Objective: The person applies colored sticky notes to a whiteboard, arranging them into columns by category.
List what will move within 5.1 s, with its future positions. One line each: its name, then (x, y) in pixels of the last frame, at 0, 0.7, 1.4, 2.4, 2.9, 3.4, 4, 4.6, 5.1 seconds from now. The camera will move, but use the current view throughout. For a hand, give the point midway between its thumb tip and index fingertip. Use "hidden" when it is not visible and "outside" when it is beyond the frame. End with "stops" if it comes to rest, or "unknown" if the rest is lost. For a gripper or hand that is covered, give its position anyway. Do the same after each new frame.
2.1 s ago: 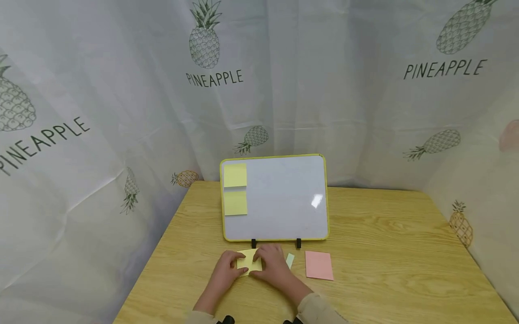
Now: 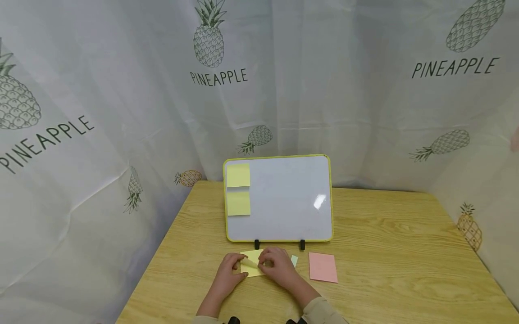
yellow square sticky note: (252, 258) (253, 256) (254, 253) (259, 246) (263, 243) (260, 244) (259, 241) (257, 237) (255, 230)
right hand: (259, 271) (261, 263) (263, 259) (269, 252) (273, 248) (272, 248) (270, 242) (267, 241) (264, 239)

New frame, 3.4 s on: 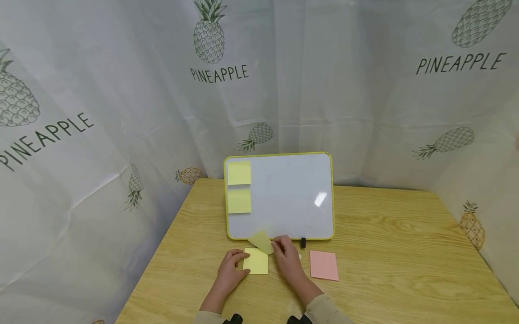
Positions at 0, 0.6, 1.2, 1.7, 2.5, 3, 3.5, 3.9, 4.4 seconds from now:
yellow square sticky note: (261, 242) (260, 239) (258, 236) (255, 228) (246, 227) (240, 226) stops
left hand: (250, 267) (250, 267) (250, 267) (250, 267) (234, 250) (228, 243) (230, 235) stops
right hand: (273, 247) (271, 241) (268, 239) (264, 237) (255, 237) (250, 236) (248, 237) (248, 237) (246, 240)

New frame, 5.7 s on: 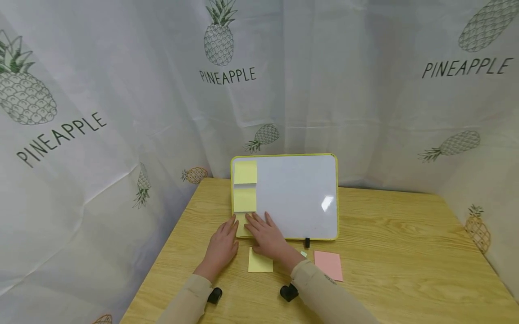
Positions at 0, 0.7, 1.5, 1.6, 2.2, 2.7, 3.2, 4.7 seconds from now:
narrow green sticky note pad: (304, 255) (304, 255) (304, 255) (304, 255) (295, 268) (281, 268) (282, 265) (283, 261)
narrow green sticky note: hidden hidden hidden hidden (294, 264) (283, 262) (283, 260) (287, 250)
left hand: (237, 235) (246, 237) (279, 261) (281, 265) (279, 269) (278, 268) (279, 268) (283, 266)
right hand: (248, 239) (261, 242) (288, 259) (291, 262) (291, 269) (282, 266) (282, 265) (289, 250)

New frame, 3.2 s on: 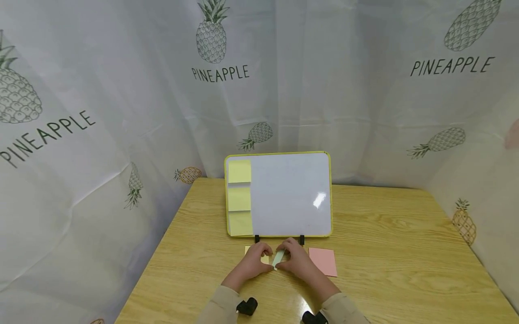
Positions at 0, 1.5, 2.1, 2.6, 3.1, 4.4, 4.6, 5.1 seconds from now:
narrow green sticky note: (278, 258) (282, 248) (284, 244) (286, 242) (288, 238) (279, 200) (275, 189) (268, 174)
left hand: (275, 266) (279, 264) (280, 264) (280, 265) (281, 265) (277, 249) (269, 229) (252, 185)
right hand: (277, 263) (284, 248) (288, 242) (290, 236) (291, 232) (282, 200) (280, 194) (270, 185)

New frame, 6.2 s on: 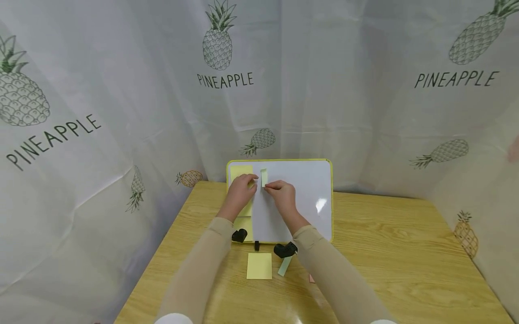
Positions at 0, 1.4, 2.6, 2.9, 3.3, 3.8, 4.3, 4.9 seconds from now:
left hand: (258, 183) (262, 184) (262, 185) (262, 185) (262, 185) (262, 187) (266, 197) (274, 218)
right hand: (265, 188) (269, 191) (270, 186) (269, 185) (267, 184) (271, 184) (277, 196) (281, 220)

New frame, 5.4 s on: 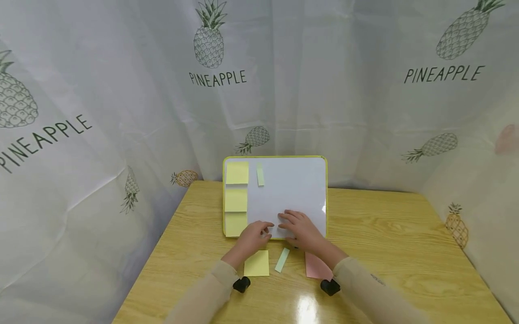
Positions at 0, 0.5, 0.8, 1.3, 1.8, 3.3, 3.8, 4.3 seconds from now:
narrow green sticky note: (281, 260) (281, 260) (281, 260) (281, 263) (281, 263) (281, 262) (281, 254) (283, 249)
left hand: (274, 234) (277, 252) (278, 262) (280, 268) stops
right hand: (284, 237) (285, 251) (285, 260) (285, 264) (284, 265) (284, 260) (284, 255) (285, 246)

